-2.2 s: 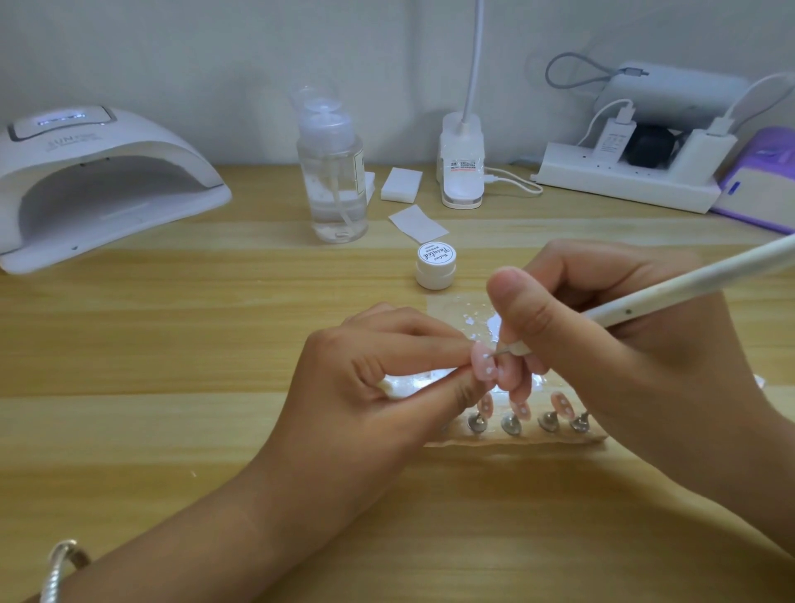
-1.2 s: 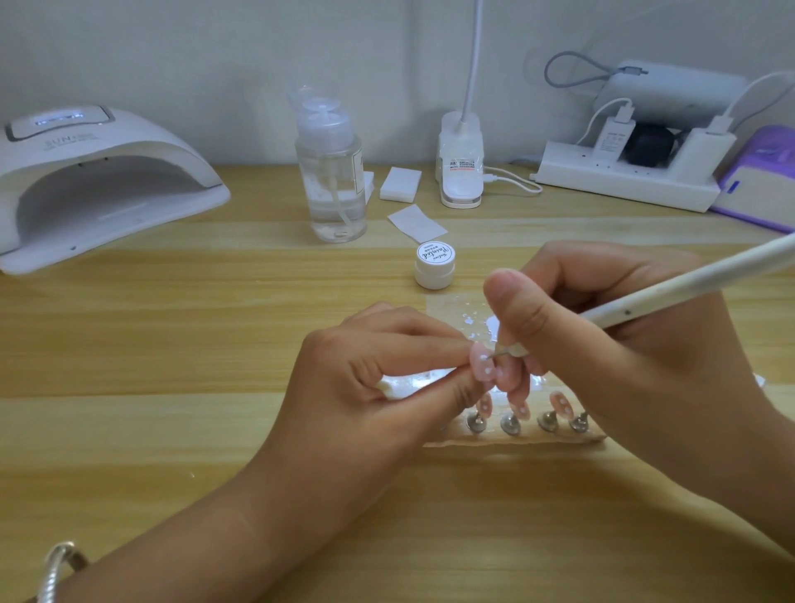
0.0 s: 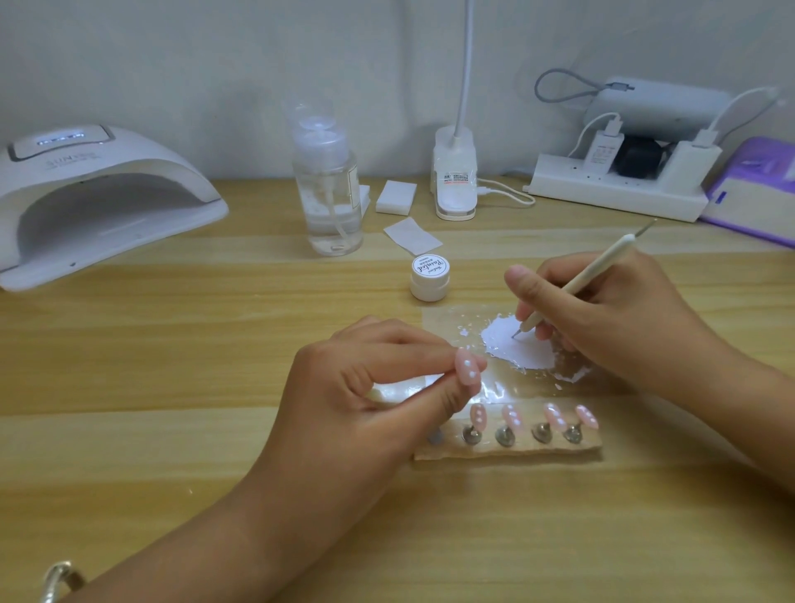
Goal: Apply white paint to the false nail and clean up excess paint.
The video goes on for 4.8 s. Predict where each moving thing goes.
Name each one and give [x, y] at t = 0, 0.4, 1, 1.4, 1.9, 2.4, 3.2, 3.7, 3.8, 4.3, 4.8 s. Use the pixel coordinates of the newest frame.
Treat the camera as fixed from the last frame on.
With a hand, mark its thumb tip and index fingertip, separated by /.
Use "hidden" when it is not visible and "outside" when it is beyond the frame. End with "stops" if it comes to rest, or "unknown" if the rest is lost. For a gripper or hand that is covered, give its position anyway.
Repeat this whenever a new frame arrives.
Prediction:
white dotting pen: [586, 276] [589, 275] [614, 255] [617, 256] [670, 281] [647, 294] [644, 294] [645, 290] [652, 278] [741, 214] [645, 436]
pink dotted false nail on a metal stand: [467, 367] [467, 367] [469, 369] [467, 369] [471, 371] [474, 377] [474, 377] [474, 376] [474, 376] [452, 357] [444, 349]
left hand: [482, 373]/[492, 372] [482, 372]/[493, 371] [483, 375]/[493, 380] [484, 373]/[490, 377] [489, 377]/[494, 371] [495, 379]/[516, 359] [494, 380]/[514, 363] [492, 379]/[511, 365] [491, 379]/[503, 374] [479, 375]/[482, 364] [469, 366]/[478, 354]
right hand: [510, 263]/[522, 317] [514, 261]/[525, 315] [535, 231]/[536, 295] [529, 240]/[537, 296] [531, 255]/[521, 322] [495, 259]/[506, 339] [502, 272]/[503, 340] [505, 267]/[510, 339] [525, 235]/[525, 320] [589, 201]/[594, 220] [640, 378]/[593, 353]

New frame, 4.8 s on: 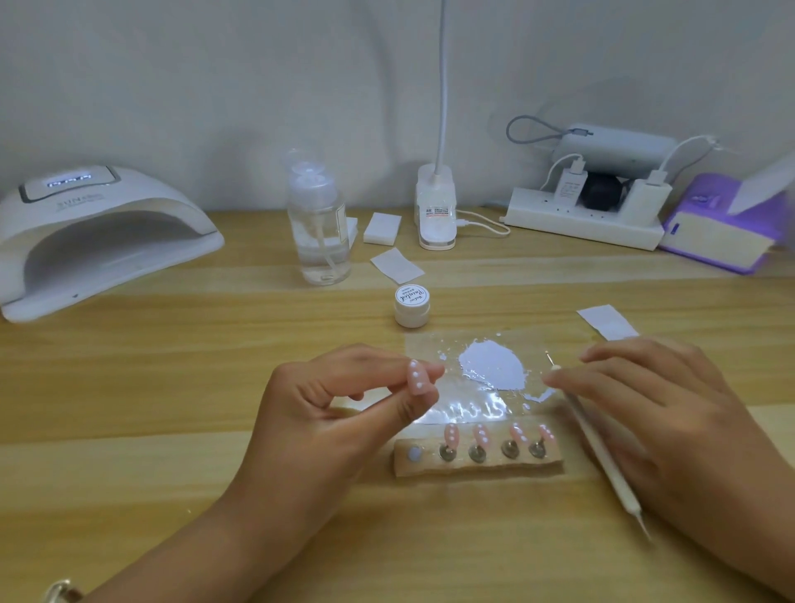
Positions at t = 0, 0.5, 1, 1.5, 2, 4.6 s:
pink dotted false nail on a metal stand: [417, 377] [421, 380] [422, 379] [423, 376] [486, 418] [520, 459]
white lint-free wipe: [647, 406] [651, 409] [654, 411] [683, 347] [609, 438] hidden
left hand: [438, 392]/[446, 381] [439, 396]/[447, 384] [443, 402]/[451, 385] [452, 398]/[450, 378] [515, 448]/[522, 433] [537, 467]/[545, 441]
right hand: [596, 398]/[557, 375] [607, 402]/[559, 386] [648, 391]/[627, 381] [675, 360]/[662, 348] [541, 428]/[536, 424] unknown

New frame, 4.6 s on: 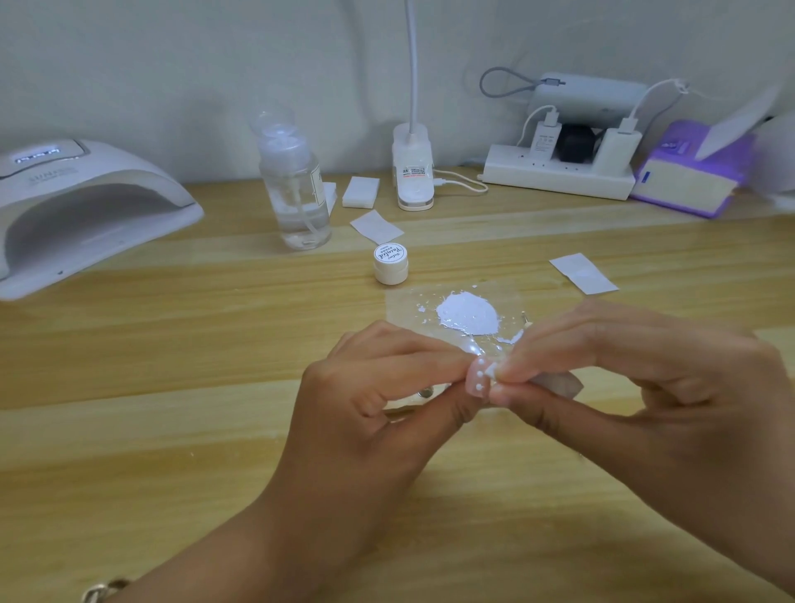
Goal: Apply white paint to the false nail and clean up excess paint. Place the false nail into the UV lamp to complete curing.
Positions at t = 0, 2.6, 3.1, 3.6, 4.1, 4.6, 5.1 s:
pink dotted false nail on a metal stand: [478, 378] [480, 386] [478, 385] [467, 370] [392, 363] [392, 384] [392, 380]
wooden holder strip with pink false nails: [410, 405] [410, 405] [410, 405] [410, 405] [410, 405] [410, 405] [467, 382]
white lint-free wipe: hidden hidden hidden [547, 417] [568, 386] [584, 365] [595, 349]
left hand: [493, 383]/[500, 362] [493, 382]/[508, 369] [494, 388]/[504, 366] [493, 377]/[495, 347] [426, 381]/[406, 364] [417, 404]/[413, 379] [423, 401]/[432, 361]

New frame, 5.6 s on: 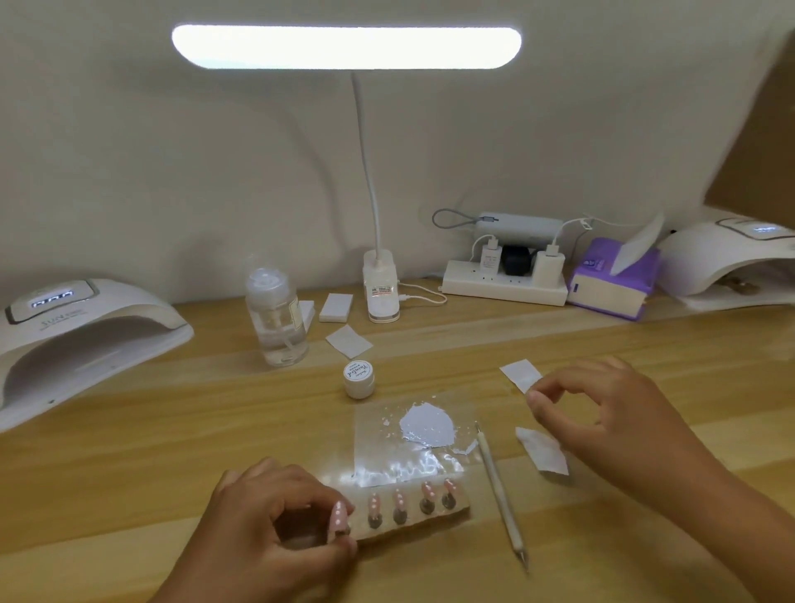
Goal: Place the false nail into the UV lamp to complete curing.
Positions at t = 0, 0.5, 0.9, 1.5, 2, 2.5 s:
pink dotted false nail on a metal stand: [339, 517] [521, 383] [678, 328] hidden hidden hidden
wooden holder strip with pink false nails: [401, 515] [594, 382] [716, 325] [720, 297] [745, 285] [737, 277]
second holder strip with false nails: [739, 286] [739, 286] [746, 280] [775, 312] outside outside
left hand: [360, 572]/[373, 510] [542, 427]/[539, 395] [692, 331]/[676, 327] [711, 309]/[686, 310] [735, 303]/[708, 303] [730, 293]/[716, 293]
right hand: [526, 401]/[529, 414] [767, 355]/[769, 365] [753, 279]/[763, 264] [768, 314]/outside [790, 316]/outside [752, 304]/[758, 321]

